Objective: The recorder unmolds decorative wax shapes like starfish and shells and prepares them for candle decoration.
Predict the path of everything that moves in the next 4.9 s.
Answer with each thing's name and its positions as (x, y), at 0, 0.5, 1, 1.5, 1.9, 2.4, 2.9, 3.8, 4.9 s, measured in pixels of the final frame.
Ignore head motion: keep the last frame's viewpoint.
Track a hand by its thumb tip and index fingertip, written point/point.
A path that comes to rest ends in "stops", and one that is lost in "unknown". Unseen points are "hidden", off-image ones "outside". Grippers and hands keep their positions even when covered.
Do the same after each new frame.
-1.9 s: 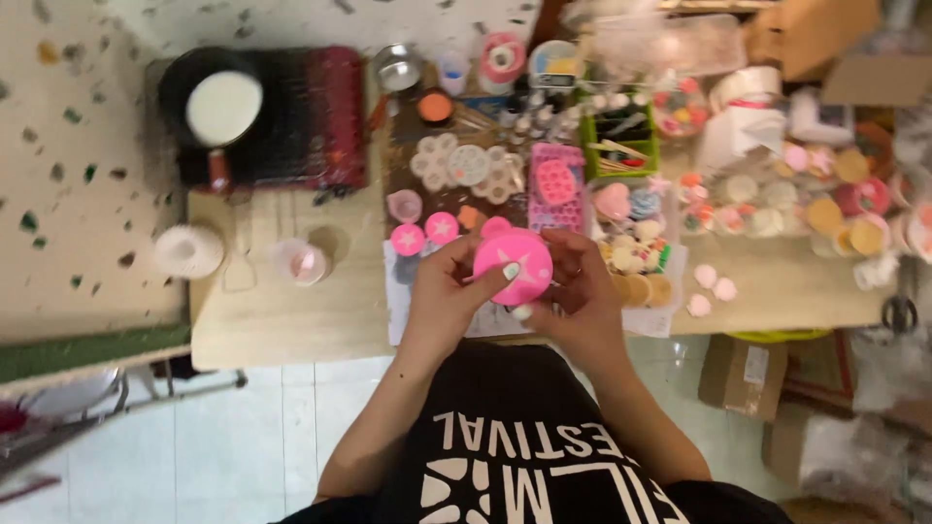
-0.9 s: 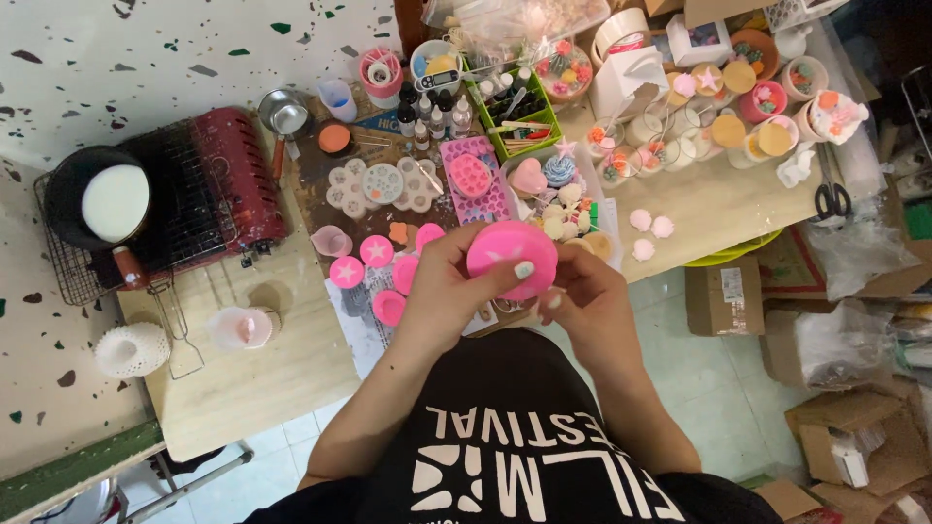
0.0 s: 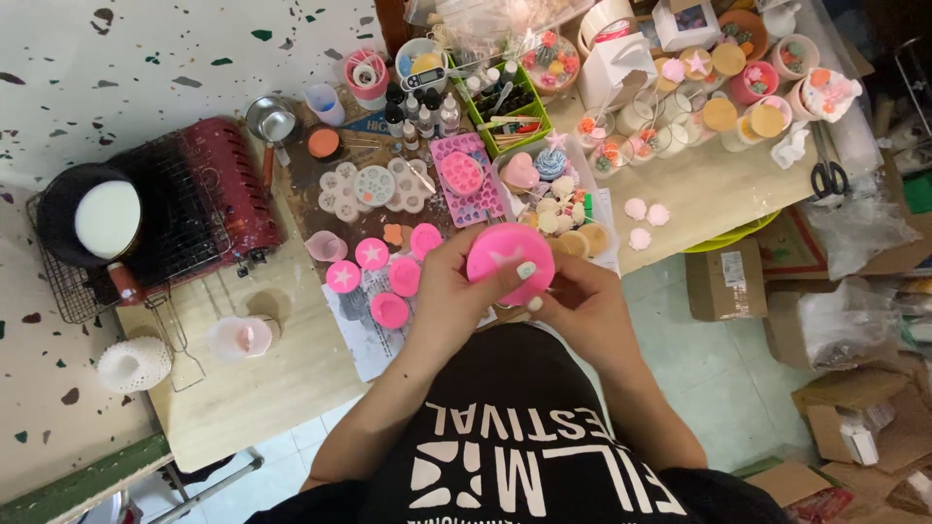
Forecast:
round pink starfish mold: (510, 263) (517, 293) (525, 257) (515, 285) (515, 285) (525, 269) (524, 253) (524, 263) (523, 228)
pale pink wax starfish: (507, 259) (518, 288) (525, 251) (510, 279) (521, 296) (529, 268) (524, 260) (526, 266) (532, 238)
left hand: (524, 266)/(518, 241) (527, 308)/(525, 281) (524, 265)/(524, 237) (519, 297)/(521, 273) (522, 296)/(524, 273) (518, 285)/(523, 260) (495, 256)/(501, 243) (478, 239)/(503, 247) (511, 266)/(502, 227)
right hand: (536, 285)/(534, 259) (552, 298)/(522, 274) (547, 276)/(530, 267) (537, 278)/(530, 272) (555, 267)/(514, 260) (556, 257)/(549, 259) (559, 255)/(544, 246) (579, 258)/(540, 248) (530, 259)/(554, 235)

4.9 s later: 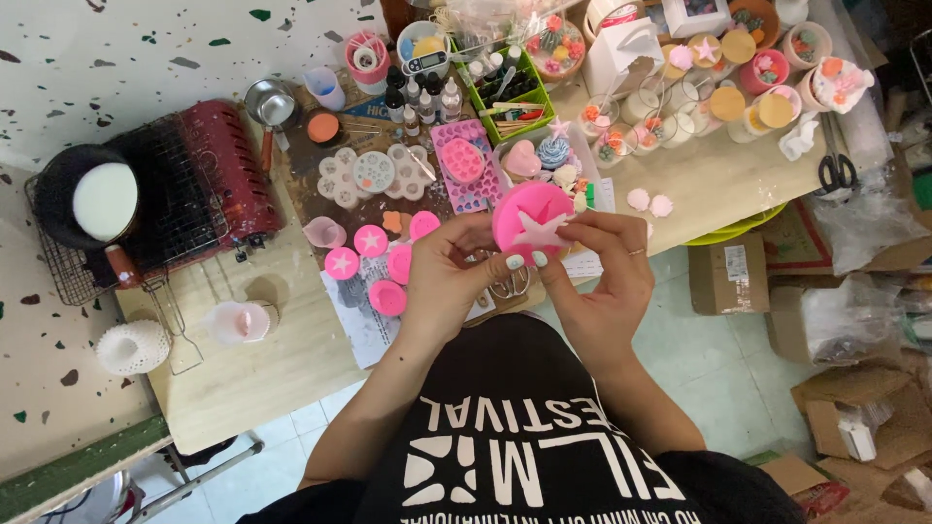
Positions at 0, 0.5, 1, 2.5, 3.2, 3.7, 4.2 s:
round pink starfish mold: (530, 221) (525, 228) (523, 231) (535, 229) (463, 282) (345, 326) (419, 316)
pale pink wax starfish: (539, 231) (534, 236) (537, 235) (557, 228) (631, 211) (625, 200) (625, 200)
left hand: (517, 259)/(508, 219) (513, 263)/(509, 231) (510, 269)/(498, 204) (509, 230)/(516, 212) (442, 280)/(445, 279) (333, 336)/(341, 330) (404, 328)/(407, 325)
right hand: (536, 253)/(562, 229) (542, 256)/(552, 234) (546, 247)/(551, 227) (565, 252)/(570, 234) (631, 226)/(634, 221) (632, 224)/(634, 217) (455, 289)/(449, 292)

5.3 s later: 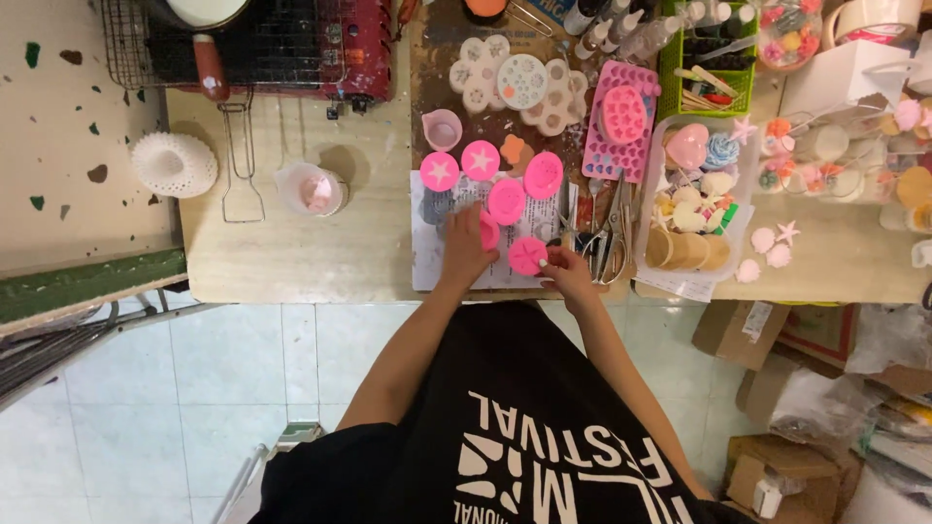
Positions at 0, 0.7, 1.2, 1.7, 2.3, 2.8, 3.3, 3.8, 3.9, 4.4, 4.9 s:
round pink starfish mold: (527, 258) (578, 242) (594, 247) (506, 222) (459, 202) stops
round pink starfish mold: (481, 160) (481, 160) (481, 160) (481, 160) (460, 154) (451, 231) (496, 311) (555, 298) (588, 309) (724, 343) (796, 360)
pale pink wax starfish: (481, 160) (481, 160) (481, 160) (481, 160) (461, 156) (453, 232) (501, 304) (547, 294) (586, 305) (731, 344) (797, 365)
pink silicone shell mold: (488, 229) (548, 244) (548, 238) (519, 226) (486, 213) hidden hidden hidden hidden hidden hidden
left hand: (496, 253)/(479, 201) (550, 267)/(547, 221) (555, 258)/(549, 215) (254, 285)/(242, 277) (265, 487)/(267, 492) (434, 254)/(435, 228) (505, 325)/(504, 292) (560, 309)/(558, 277) (589, 314)/(587, 283) (713, 361)/(726, 321) (782, 361)/(788, 335)
right hand: (540, 263)/(541, 253) (584, 254)/(576, 245) (600, 259)/(598, 249) (519, 230)/(523, 222) (459, 170)/(474, 126) (439, 267)/(460, 198) (537, 296)/(531, 287) (592, 312)/(580, 291) (620, 319)/(612, 289) (755, 341)/(717, 320) (809, 342)/(778, 334)

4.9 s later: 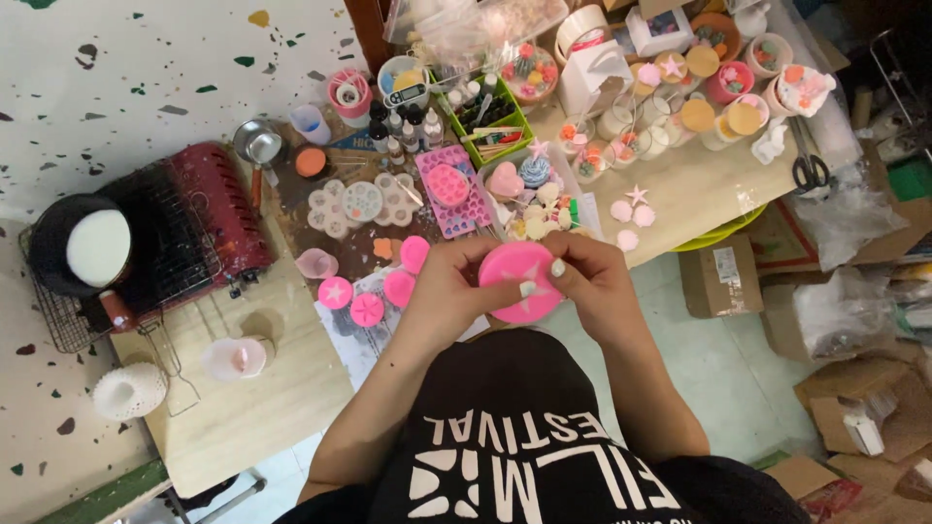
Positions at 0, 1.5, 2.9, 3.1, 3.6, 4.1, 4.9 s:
round pink starfish mold: (521, 281) (522, 246) (535, 268) (529, 278) (528, 266) (528, 272) (529, 261)
pale pink wax starfish: (524, 284) (527, 244) (537, 272) (529, 283) (531, 270) (530, 274) (531, 261)
left hand: (519, 287)/(518, 267) (523, 253)/(529, 230) (498, 236)/(518, 240) (506, 247)/(516, 251) (504, 271)/(514, 259) (486, 265)/(516, 258) (496, 254)/(515, 248)
right hand: (549, 265)/(545, 272) (559, 255)/(540, 252) (581, 238)/(553, 232) (565, 256)/(544, 249) (573, 238)/(552, 239) (574, 244)/(544, 247) (552, 272)/(561, 252)

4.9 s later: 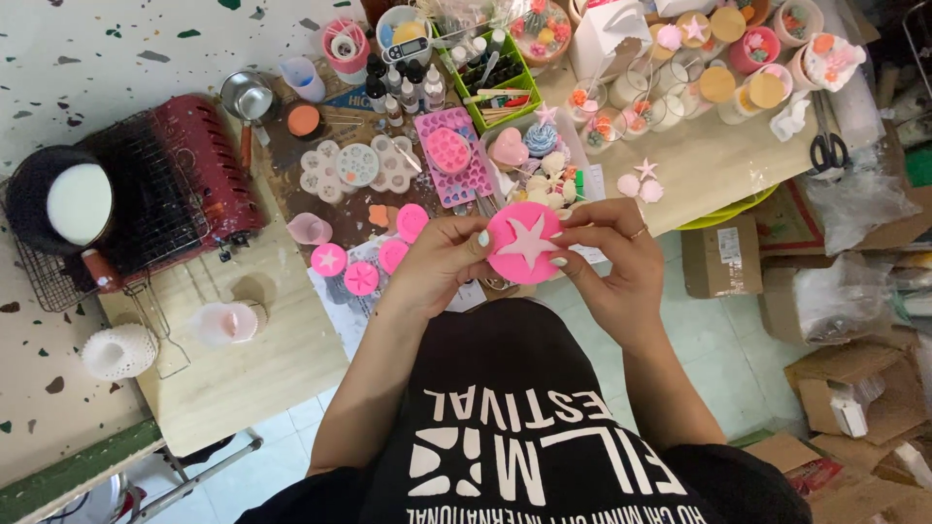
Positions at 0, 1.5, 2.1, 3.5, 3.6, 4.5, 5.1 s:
round pink starfish mold: (524, 242) (521, 240) (526, 228) (490, 227) (454, 231) (318, 343) (379, 315)
pale pink wax starfish: (527, 242) (532, 236) (551, 216) (660, 203) (641, 217) (636, 191) (636, 191)
left hand: (488, 234)/(510, 227) (499, 241)/(502, 215) (502, 232)/(502, 207) (458, 238)/(451, 220) (425, 247)/(417, 232) (314, 351)/(303, 359) (375, 317)/(369, 313)
right hand: (548, 257)/(558, 236) (543, 258)/(550, 218) (557, 255)/(562, 234) (653, 222)/(655, 219) (638, 232)/(641, 230) (652, 217)/(652, 212) (527, 218)/(525, 210)

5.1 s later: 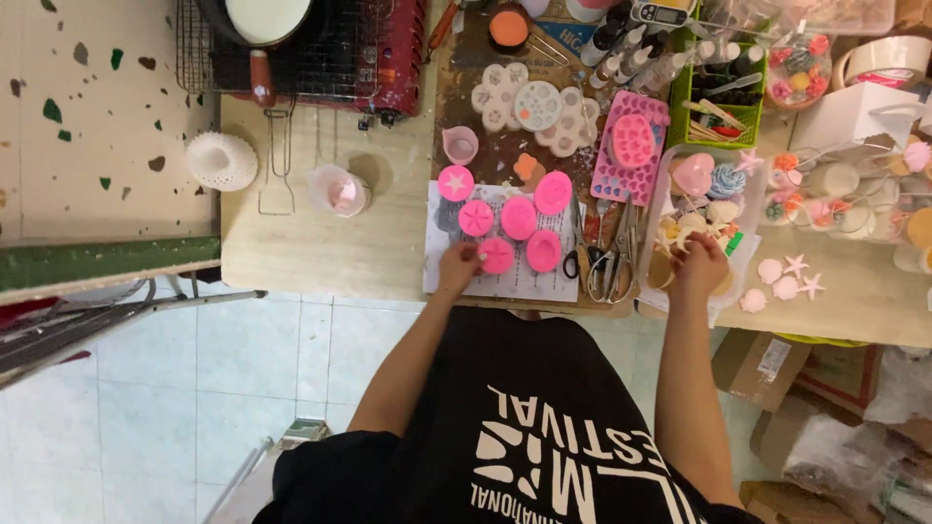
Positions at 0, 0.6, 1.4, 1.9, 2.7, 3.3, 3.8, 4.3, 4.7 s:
round pink starfish mold: (456, 183) (445, 180) (596, 210) (716, 314) (786, 329) (675, 315) (678, 291) (693, 315) (712, 290)
pale pink wax starfish: (456, 183) (445, 180) (596, 212) (719, 317) (790, 331) (678, 311) (675, 300) (690, 323) (714, 294)
left hand: (485, 254)/(480, 247) (438, 195)/(427, 179) (565, 216)/(565, 174) (683, 300)/(692, 247) (745, 326)/(760, 285) (611, 305)/(625, 285) (644, 281)/(645, 262) (660, 308)/(668, 284) (668, 284)/(674, 260)
right hand: (693, 242)/(695, 233) (678, 298)/(682, 290) (621, 225)/(618, 213) (700, 336)/(687, 283) (756, 325)/(730, 299) (638, 314)/(622, 302) (656, 298)/(643, 279) (677, 323)/(666, 310) (691, 312)/(677, 279)

